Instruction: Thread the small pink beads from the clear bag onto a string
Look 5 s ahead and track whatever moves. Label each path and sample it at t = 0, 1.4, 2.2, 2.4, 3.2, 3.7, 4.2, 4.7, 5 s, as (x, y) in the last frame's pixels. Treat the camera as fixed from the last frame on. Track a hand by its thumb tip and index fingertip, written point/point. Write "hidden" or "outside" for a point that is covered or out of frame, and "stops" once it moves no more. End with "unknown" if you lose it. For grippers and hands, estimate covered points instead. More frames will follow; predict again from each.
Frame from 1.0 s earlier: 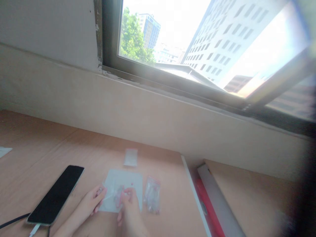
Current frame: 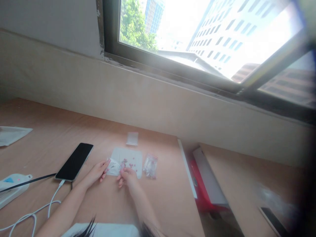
small clear bead bag: (115, 167) (117, 164) (118, 166) (118, 165) (119, 166) (119, 165) (119, 163) (122, 165) (123, 163)
left hand: (111, 161)/(109, 169) (115, 159)/(113, 167) (118, 163)/(113, 170) (118, 164)/(114, 169) (121, 163)/(116, 170) (120, 171)/(117, 177) (115, 173)/(111, 179) (114, 166)/(118, 161) (114, 159)/(117, 156)
right hand: (121, 170)/(122, 172) (125, 167)/(120, 169) (124, 168)/(120, 169) (123, 168)/(121, 171) (126, 169)/(123, 170) (130, 162)/(128, 163) (131, 165)/(130, 166) (133, 165)/(131, 165) (132, 163)/(131, 163)

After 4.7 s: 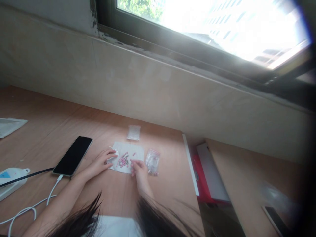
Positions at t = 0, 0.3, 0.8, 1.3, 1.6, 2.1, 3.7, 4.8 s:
small clear bead bag: (121, 161) (123, 160) (122, 166) (123, 165) (123, 166) (122, 171) (134, 133) (134, 133)
small clear bead bag: (153, 162) (153, 162) (153, 162) (153, 162) (153, 162) (153, 162) (153, 153) (129, 165)
left hand: (113, 163)/(118, 157) (113, 156)/(116, 153) (123, 159)/(126, 160) (123, 156)/(124, 159) (124, 156)/(123, 160) (127, 160)/(123, 167) (114, 156)/(114, 159) (128, 170)/(128, 173)
right hand: (134, 162)/(132, 161) (133, 160)/(132, 159) (133, 155)/(133, 158) (135, 159)/(135, 162) (133, 159)/(132, 161) (130, 160)/(131, 163) (151, 150)/(154, 148) (129, 169)/(129, 170)

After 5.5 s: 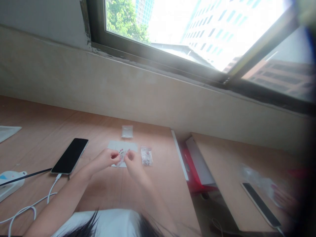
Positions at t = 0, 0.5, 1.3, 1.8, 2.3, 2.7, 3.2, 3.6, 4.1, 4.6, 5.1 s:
small clear bead bag: (122, 158) (122, 156) (109, 156) (110, 156) (112, 155) (114, 153) (114, 156) (117, 164) (119, 162) (119, 168) (122, 157)
left hand: (120, 157)/(116, 163) (117, 155)/(115, 159) (103, 154)/(102, 160) (104, 151)/(102, 154) (109, 148)/(107, 150) (111, 147)/(109, 150) (106, 152)/(105, 159) (116, 150)/(116, 155) (118, 151)/(117, 156) (122, 154)/(121, 160) (115, 148)/(116, 152)
right hand: (127, 156)/(128, 160) (126, 159)/(122, 155) (115, 159)/(118, 161) (117, 160)/(119, 161) (118, 160)/(120, 161) (119, 159)/(120, 160) (124, 156)/(125, 157) (127, 154)/(125, 153) (126, 154)/(125, 156) (123, 155)/(123, 157) (125, 150)/(125, 154)

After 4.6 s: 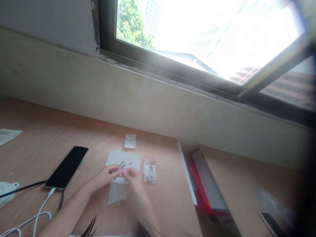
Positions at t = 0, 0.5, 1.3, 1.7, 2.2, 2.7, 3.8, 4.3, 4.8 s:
small clear bead bag: (118, 188) (123, 172) (130, 140) stops
small clear bead bag: (149, 171) (149, 171) (149, 171) (149, 171) (150, 172) (126, 173) (123, 175) (120, 181) (119, 177)
left hand: (123, 170)/(121, 176) (116, 161)/(117, 165) (114, 167)/(114, 171) (113, 167)/(114, 170) (113, 168)/(114, 170) (122, 172)/(120, 177) (121, 183)/(116, 185) (122, 176)/(122, 182) (122, 176)/(120, 180)
right hand: (124, 171)/(124, 173) (126, 164)/(127, 167) (133, 139)/(133, 137) (142, 147)/(141, 144) (155, 179)/(153, 176) (131, 178)/(124, 175) (124, 179)/(123, 183) (124, 179)/(122, 184) (121, 174)/(121, 180)

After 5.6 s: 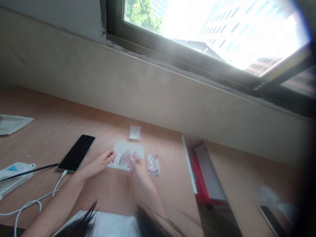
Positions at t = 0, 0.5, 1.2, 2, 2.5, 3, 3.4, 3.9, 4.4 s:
small clear bead bag: (127, 159) (116, 159) (116, 159) (121, 160) (124, 169) (125, 166) (126, 165) (125, 167) (127, 168)
left hand: (117, 156)/(116, 162) (111, 156)/(109, 162) (113, 152)/(111, 158) (113, 150)/(111, 161) (126, 153)/(125, 157) (127, 153)/(125, 156) (126, 155)/(124, 158) (129, 157)/(126, 161) (126, 154)/(124, 160)
right hand: (130, 159)/(128, 160) (124, 161)/(125, 162) (124, 162)/(125, 164) (130, 161)/(128, 161) (135, 159)/(134, 156) (135, 159)/(134, 157) (136, 158)/(136, 159) (131, 157)/(131, 159) (132, 155)/(132, 160)

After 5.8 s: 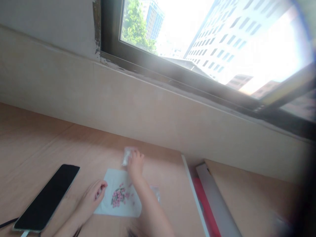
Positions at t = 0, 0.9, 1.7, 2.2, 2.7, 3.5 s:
clear plastic zip bag: (156, 194) (152, 204) (126, 212) (128, 206) (159, 199) (159, 191)
thin red string: hidden hidden hidden (106, 193) (107, 199) (114, 204)
left hand: (104, 189)/(107, 187) (104, 189)/(104, 187) (121, 221)/(119, 225) (106, 205)/(105, 210) (108, 214)/(103, 217) (118, 220)/(110, 222)
right hand: (132, 157)/(132, 151) (161, 204)/(159, 200) (139, 209)/(135, 205) (140, 214)/(141, 210) (160, 214)/(163, 214) (168, 202)/(169, 200)

